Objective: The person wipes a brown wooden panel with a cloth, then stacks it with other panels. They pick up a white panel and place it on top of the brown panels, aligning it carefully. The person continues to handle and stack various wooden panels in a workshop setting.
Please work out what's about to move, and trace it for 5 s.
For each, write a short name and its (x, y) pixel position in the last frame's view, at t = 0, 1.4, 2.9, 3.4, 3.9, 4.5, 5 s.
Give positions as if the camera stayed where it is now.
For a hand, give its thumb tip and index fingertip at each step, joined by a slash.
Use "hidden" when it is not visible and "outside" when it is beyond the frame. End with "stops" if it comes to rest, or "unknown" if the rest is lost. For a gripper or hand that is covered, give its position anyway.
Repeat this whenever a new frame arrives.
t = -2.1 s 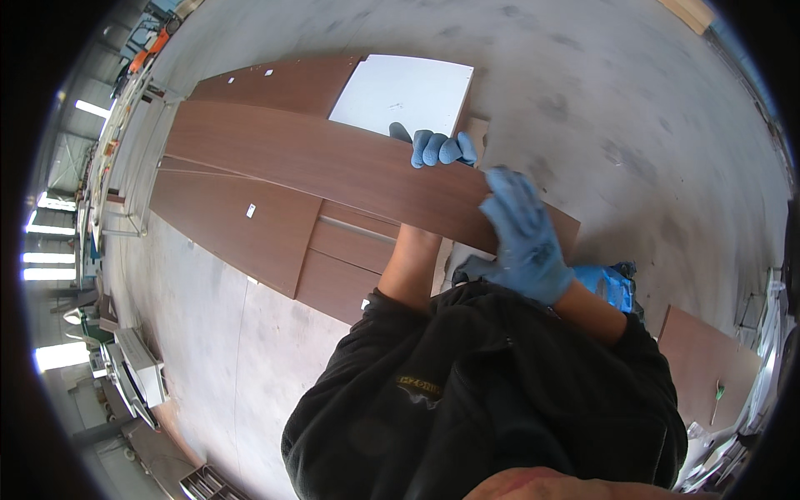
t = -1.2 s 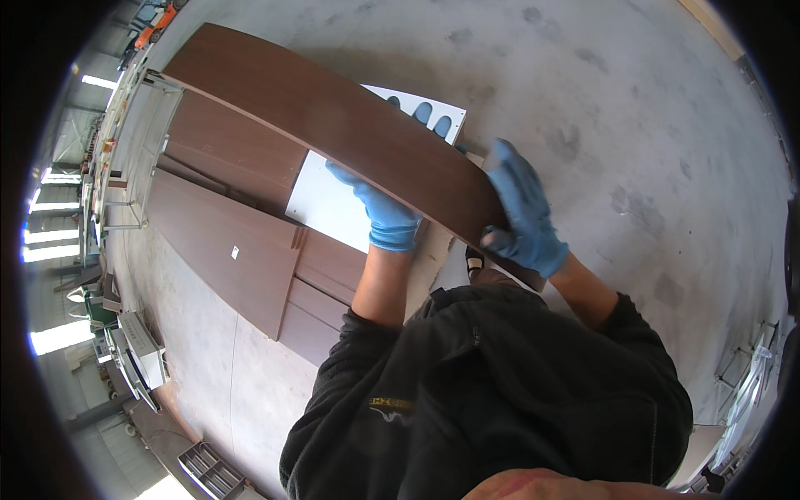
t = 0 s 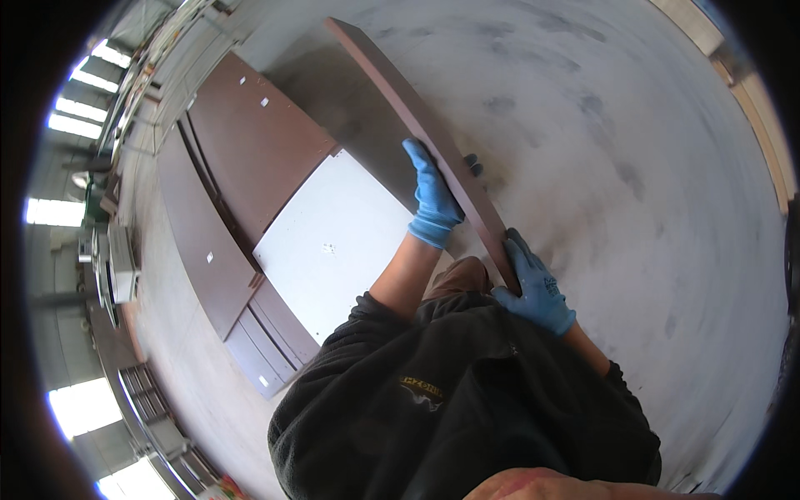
narrow brown wooden panel: (438, 150) (310, 17) (231, 183) stops
left hand: (404, 142)/(462, 144) (303, 30)/(306, 29) (235, 187)/(236, 187) (235, 194)/(238, 191) (238, 175)/(233, 193) (242, 178)/(236, 197) (242, 179)/(237, 198)
right hand: (499, 285)/(512, 234) outside (257, 133)/(250, 134) (258, 133)/(248, 132) unknown

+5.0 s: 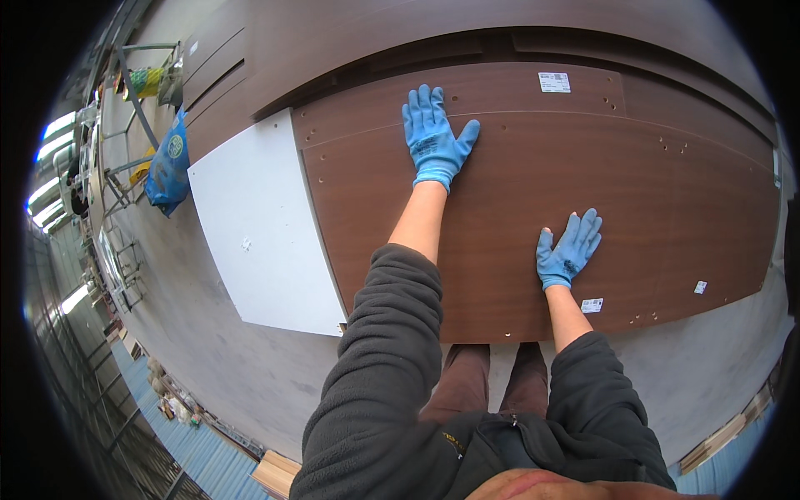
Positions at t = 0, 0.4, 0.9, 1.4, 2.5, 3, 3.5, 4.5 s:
left hand: (476, 124)/(434, 89) (474, 123)/(430, 88) (472, 121)/(428, 87) (424, 335)/(402, 314) (272, 396)/(279, 390) (256, 394)/(269, 396) (163, 330)/(168, 328) (130, 293)/(134, 292)
right hand: (547, 227)/(576, 212) (547, 226)/(573, 213) (546, 225)/(573, 211) (548, 220)/(575, 202) (342, 346)/(356, 335) (180, 315)/(184, 304) (168, 277)/(174, 270) (124, 256)/(127, 251)

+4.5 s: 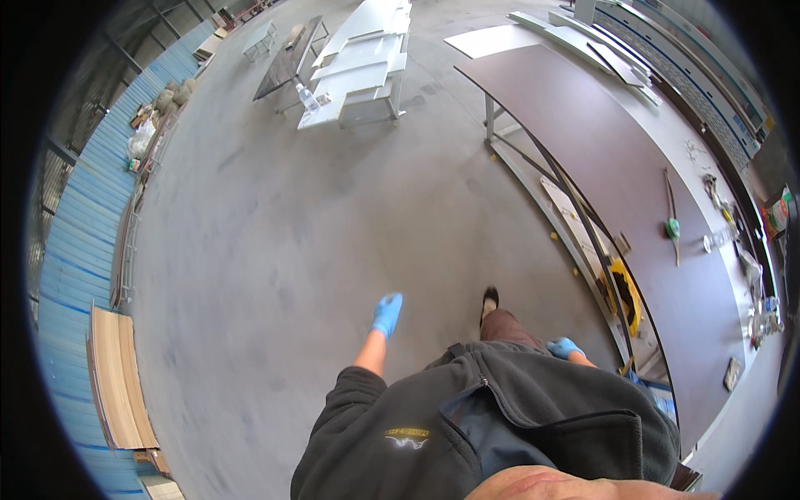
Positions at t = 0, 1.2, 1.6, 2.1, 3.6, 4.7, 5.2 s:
left hand: (399, 295)/(398, 298) (403, 78)/(402, 85) (431, 61)/(428, 65) (480, 44)/(481, 39) (522, 22)/(525, 26) stops
right hand: (546, 346)/(551, 348) (503, 81)/(508, 83) (515, 86)/(517, 88) (521, 93)/(522, 98) (534, 47)/(536, 55) (562, 37)/(569, 38) (584, 50)/(594, 54)

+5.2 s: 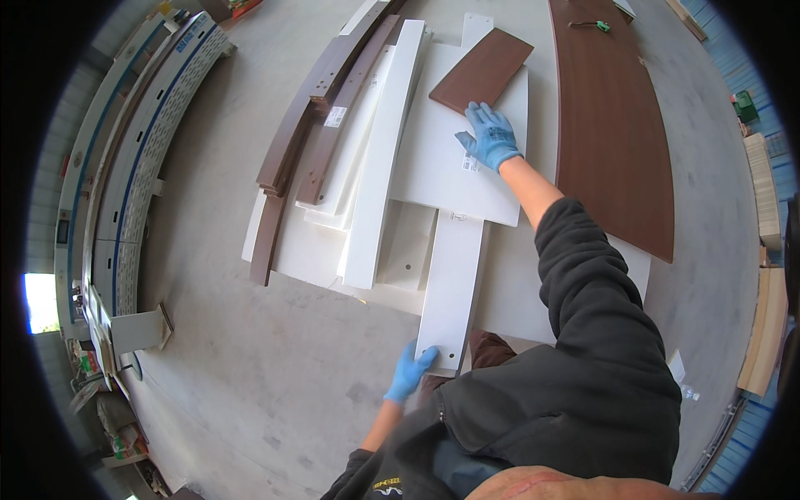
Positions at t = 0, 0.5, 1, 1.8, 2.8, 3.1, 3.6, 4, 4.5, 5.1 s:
small brown rectangular panel: (481, 71) (496, 87) (496, 87) (496, 87) (496, 87) (496, 87) (496, 87) (497, 81) (512, 103) (550, 121)
wide white rectangular panel: (460, 135) (460, 135) (460, 135) (460, 135) (460, 135) (460, 135) (477, 139) (473, 137) (484, 160) (512, 177)
long white plank with holes: (459, 231) (459, 229) (456, 231) (461, 240) (478, 233) (486, 234) (483, 232) (488, 237) (505, 275) (505, 275)
long white plank with holes: hidden hidden (479, 261) (503, 267) (497, 259) (455, 183) stops
left hand: (434, 348)/(434, 340) (436, 342)/(428, 335) (432, 335)/(426, 338) (431, 328)/(428, 337) (458, 345)/(452, 333) (470, 336)/(461, 345) (476, 342)/(457, 350) (462, 343)/(447, 360) (432, 198)/(400, 196) (465, 190)/(453, 211)
right hand: (460, 134)/(470, 108) (528, 159)/(542, 152) (473, 336)/(473, 335) (509, 331)/(502, 334) (486, 326)/(500, 314) (513, 294)/(521, 288) (520, 172)/(523, 182) (517, 169)/(514, 187) (531, 195)/(523, 212) (558, 221)/(548, 239)

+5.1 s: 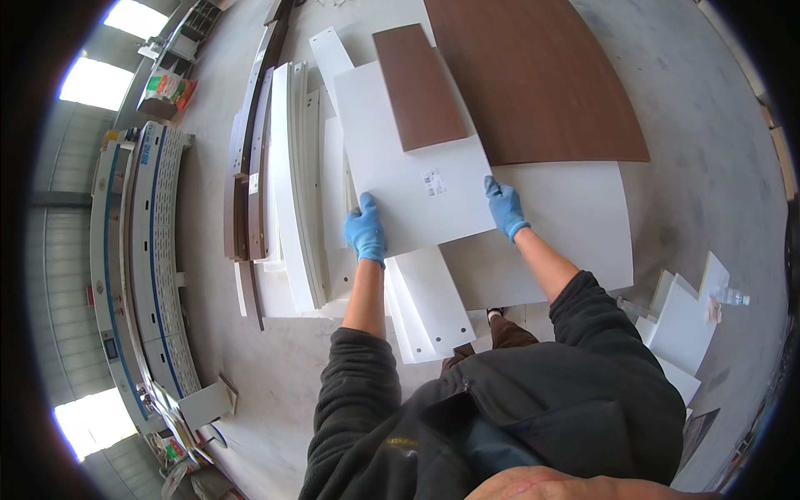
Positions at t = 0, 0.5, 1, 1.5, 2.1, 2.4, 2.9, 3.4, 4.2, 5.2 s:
small brown rectangular panel: (420, 86) (515, 69) (530, 73) stops
wide white rectangular panel: (415, 156) (500, 127) (506, 137) stops
long white plank with holes: (422, 269) (422, 269) (422, 269) (384, 186) (377, 186) (374, 191) (401, 184) (686, 237) (763, 144) hidden
left hand: (368, 193)/(373, 213) (449, 149)/(448, 171) (450, 207)/(397, 193) (437, 222)/(379, 205) (382, 195)/(392, 197) (379, 197)/(387, 203) (408, 185)/(426, 188) (611, 178)/(614, 154) (734, 163)/(712, 96) unknown
right hand: (485, 175)/(487, 196) (560, 162)/(559, 185) (567, 169)/(576, 181) (448, 287)/(460, 267) (438, 281)/(454, 289) (439, 290)/(454, 293) (489, 315)/(501, 305) (628, 325)/(649, 313) (718, 242)/(735, 215) (719, 126)/(717, 105)

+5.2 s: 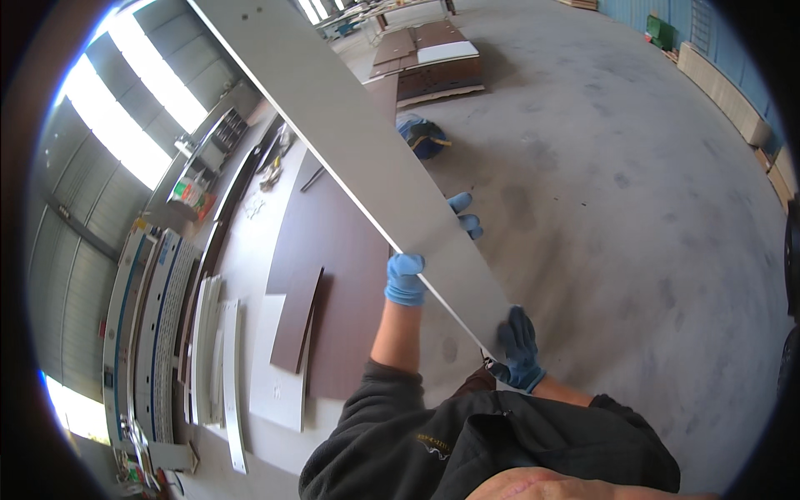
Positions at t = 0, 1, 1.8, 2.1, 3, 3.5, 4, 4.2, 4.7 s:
long white plank with holes: (394, 194) (545, 64) (518, 37) (521, 32) (497, 29) (499, 24) (489, 21) (483, 18) (473, 14)
left hand: (417, 260)/(452, 195) (516, 68)/(546, 90) (499, 33)/(517, 48) (501, 30)/(518, 41) (506, 24)/(509, 17) (507, 20)/(510, 14) (494, 16)/(493, 12) (489, 14)/(488, 10) (477, 12)/(474, 9)
right hand: (492, 359)/(506, 320) (527, 71)/(521, 46) (523, 28)/(519, 18) (575, 4)/(578, 4) (528, 17)/(526, 20) (527, 16)/(524, 19) (507, 13)/(505, 17) (500, 10)/(498, 14) (483, 10)/(482, 13)

